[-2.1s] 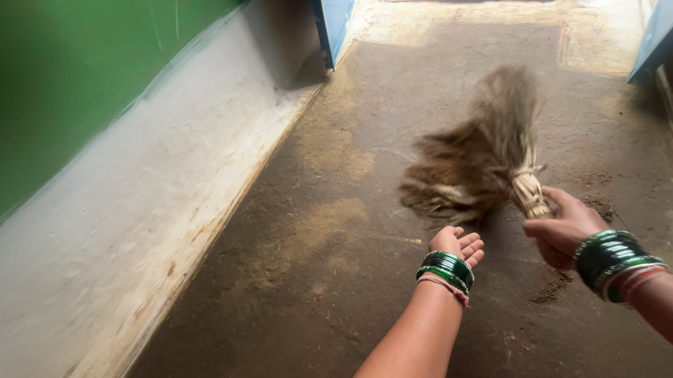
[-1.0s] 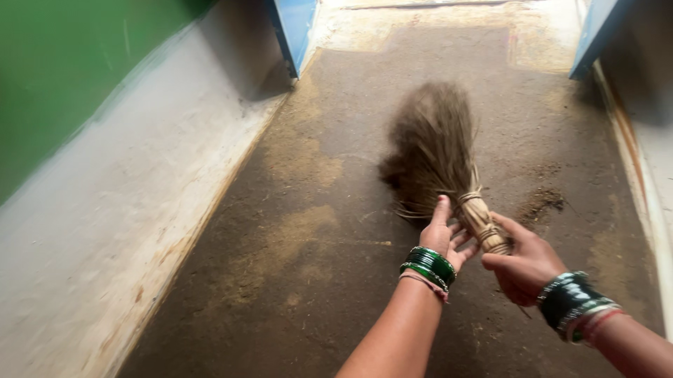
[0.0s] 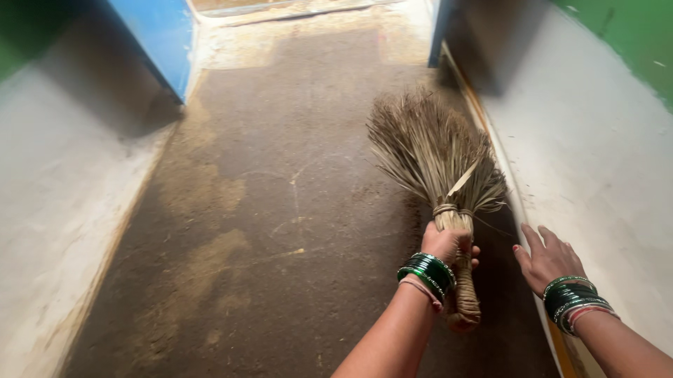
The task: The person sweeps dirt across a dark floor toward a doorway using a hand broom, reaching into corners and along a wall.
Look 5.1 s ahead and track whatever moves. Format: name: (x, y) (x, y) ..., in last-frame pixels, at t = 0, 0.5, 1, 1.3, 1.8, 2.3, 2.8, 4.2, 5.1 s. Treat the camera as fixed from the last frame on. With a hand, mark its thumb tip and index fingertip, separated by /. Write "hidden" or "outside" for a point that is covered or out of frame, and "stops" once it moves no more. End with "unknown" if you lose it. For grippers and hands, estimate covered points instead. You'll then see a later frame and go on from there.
straw hand broom: (446, 191) (455, 202) (458, 205) (456, 208) (502, 232) (517, 260) (463, 193) (497, 212) (472, 189)
white and orange hoses: (524, 231) (524, 231) (540, 245) (551, 210) (641, 195) (597, 202) (594, 205) (590, 205) (568, 196)
left hand: (467, 243)/(455, 224) (468, 246)/(459, 233) (467, 253)/(459, 235) (464, 257)/(455, 235) (476, 267)/(475, 270) (485, 284)/(469, 284) (475, 219)/(456, 221) (514, 248)/(495, 251) (494, 217)/(480, 223)
right hand: (518, 247)/(528, 224) (534, 277)/(539, 250) (541, 293)/(526, 253) (556, 241)/(555, 227) (652, 213)/(669, 175) (608, 229)/(614, 196) (606, 232)/(610, 197) (589, 221)/(604, 201) (573, 226)/(564, 206)

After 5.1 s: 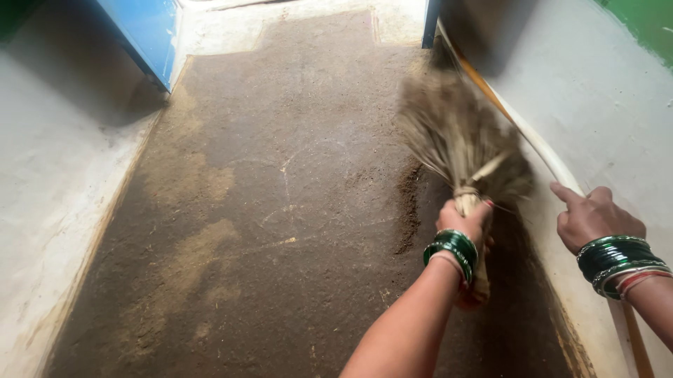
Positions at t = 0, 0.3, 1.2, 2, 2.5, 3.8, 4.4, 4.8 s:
straw hand broom: (466, 173) (489, 200) (491, 193) (473, 202) (457, 167) (362, 223) (370, 191) (363, 190)
white and orange hoses: (565, 178) (568, 178) (569, 182) (552, 185) (562, 177) (441, 207) stops
left hand: (489, 201)/(474, 208) (513, 228)/(499, 234) (513, 232)/(496, 233) (499, 231)/(478, 238) (481, 188)/(457, 196) (297, 237)/(288, 240) (333, 249)/(325, 258) (309, 240)/(300, 244)
right hand: (570, 210)/(560, 190) (576, 211)/(568, 188) (574, 218)/(566, 190) (555, 226)/(540, 189) (566, 222)/(566, 197) (366, 263)/(379, 260) (411, 214)/(410, 179) (379, 237)/(404, 203)

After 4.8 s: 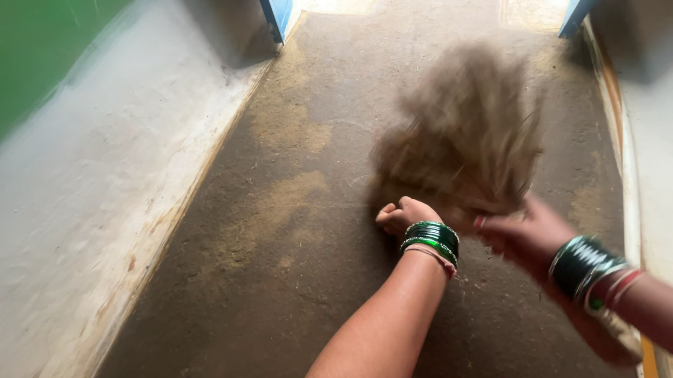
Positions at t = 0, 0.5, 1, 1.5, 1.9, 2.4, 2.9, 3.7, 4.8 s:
straw hand broom: (478, 168) (482, 198) (506, 125) (496, 191) (523, 111) (486, 185) (512, 129) (490, 202) (529, 164)
left hand: (406, 206)/(395, 208) (430, 228)/(426, 232) (434, 219)/(431, 216) (460, 225)/(462, 219) (467, 216)/(466, 203) (445, 226)/(447, 222) (466, 207)/(446, 199) (454, 235)/(457, 238) (518, 263)/(495, 238)
right hand: (488, 218)/(517, 191) (521, 232)/(521, 200) (508, 173)/(538, 148) (525, 235)/(542, 200) (538, 148)/(574, 112) (517, 228)/(517, 203) (544, 167)/(564, 133) (528, 247)/(546, 211) (583, 191)/(576, 159)

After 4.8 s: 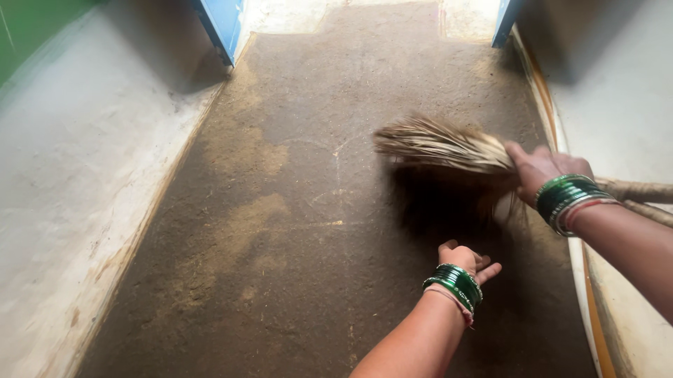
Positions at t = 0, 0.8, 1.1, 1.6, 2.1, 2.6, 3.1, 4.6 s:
straw hand broom: (473, 168) (507, 196) (494, 113) (479, 196) (453, 114) (375, 197) (373, 135) (262, 147)
left hand: (475, 263)/(453, 241) (485, 263)/(475, 258) (460, 254)/(450, 253) (434, 241)/(431, 240) (421, 230)/(422, 226) (390, 235)/(397, 237) (358, 228)/(349, 228) (271, 185)/(278, 182)
right hand: (522, 189)/(513, 159) (566, 220)/(552, 199) (546, 142)/(539, 105) (532, 220)/(514, 194) (497, 163)/(508, 104) (413, 229)/(408, 209) (376, 191)/(405, 134) (273, 171)/(276, 172)

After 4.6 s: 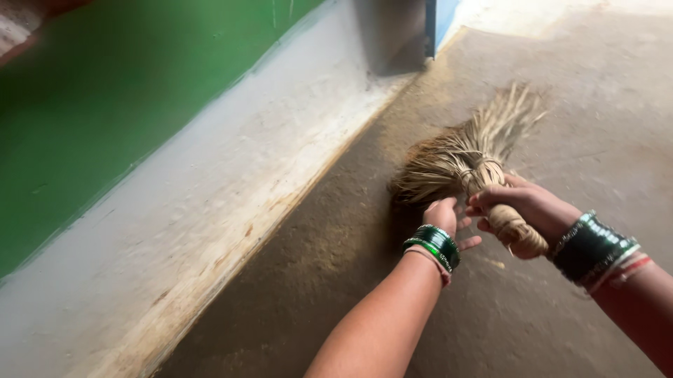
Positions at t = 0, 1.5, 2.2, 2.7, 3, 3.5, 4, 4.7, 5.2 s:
straw hand broom: (473, 166) (343, 120) (414, 113) (331, 139) (342, 172) (454, 115) (335, 157) (445, 116) (375, 136)
left hand: (451, 199)/(455, 197) (337, 169)/(341, 180) (363, 172)/(363, 179) (327, 173)/(321, 193) (339, 203)/(328, 220) (362, 189)/(353, 203) (356, 217)/(346, 227) (361, 197)/(354, 210) (364, 187)/(354, 198)
right hand: (477, 196)/(474, 195) (365, 170)/(370, 151) (406, 143)/(412, 142) (367, 181)/(371, 160) (379, 193)/(381, 186) (453, 146)/(466, 139) (378, 192)/(384, 175) (448, 153)/(466, 141) (413, 185)/(421, 162)

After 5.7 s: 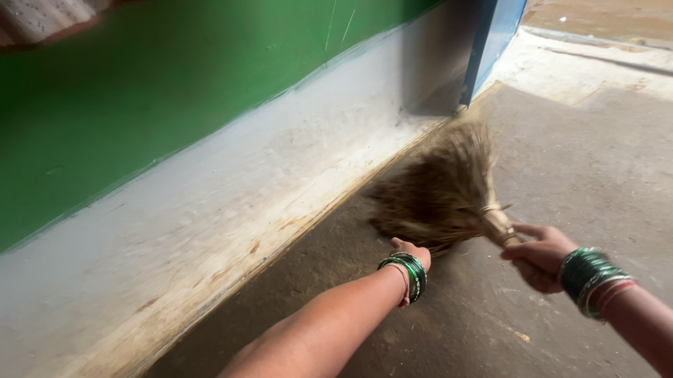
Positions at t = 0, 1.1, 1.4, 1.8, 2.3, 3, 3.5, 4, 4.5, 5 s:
straw hand broom: (463, 202) (530, 205) (577, 134) (506, 202) (580, 148) (569, 186) (455, 201) (553, 188) (448, 176) (504, 180)
left hand: (418, 255)/(401, 248) (462, 251)/(427, 233) (483, 232)/(445, 222) (458, 232)/(435, 225) (488, 227)/(457, 220) (548, 216)/(538, 236) (549, 184)/(490, 214) (592, 195)/(610, 205) (581, 240)/(537, 241) (529, 204)/(537, 213)
right hand: (504, 253)/(506, 228) (592, 229)/(572, 214) (598, 186)/(593, 157) (601, 221)/(577, 204) (610, 195)/(608, 171) (618, 223)/(618, 211) (579, 200)/(567, 208) (598, 207)/(599, 211) (557, 201)/(535, 190) (529, 212)/(539, 202)

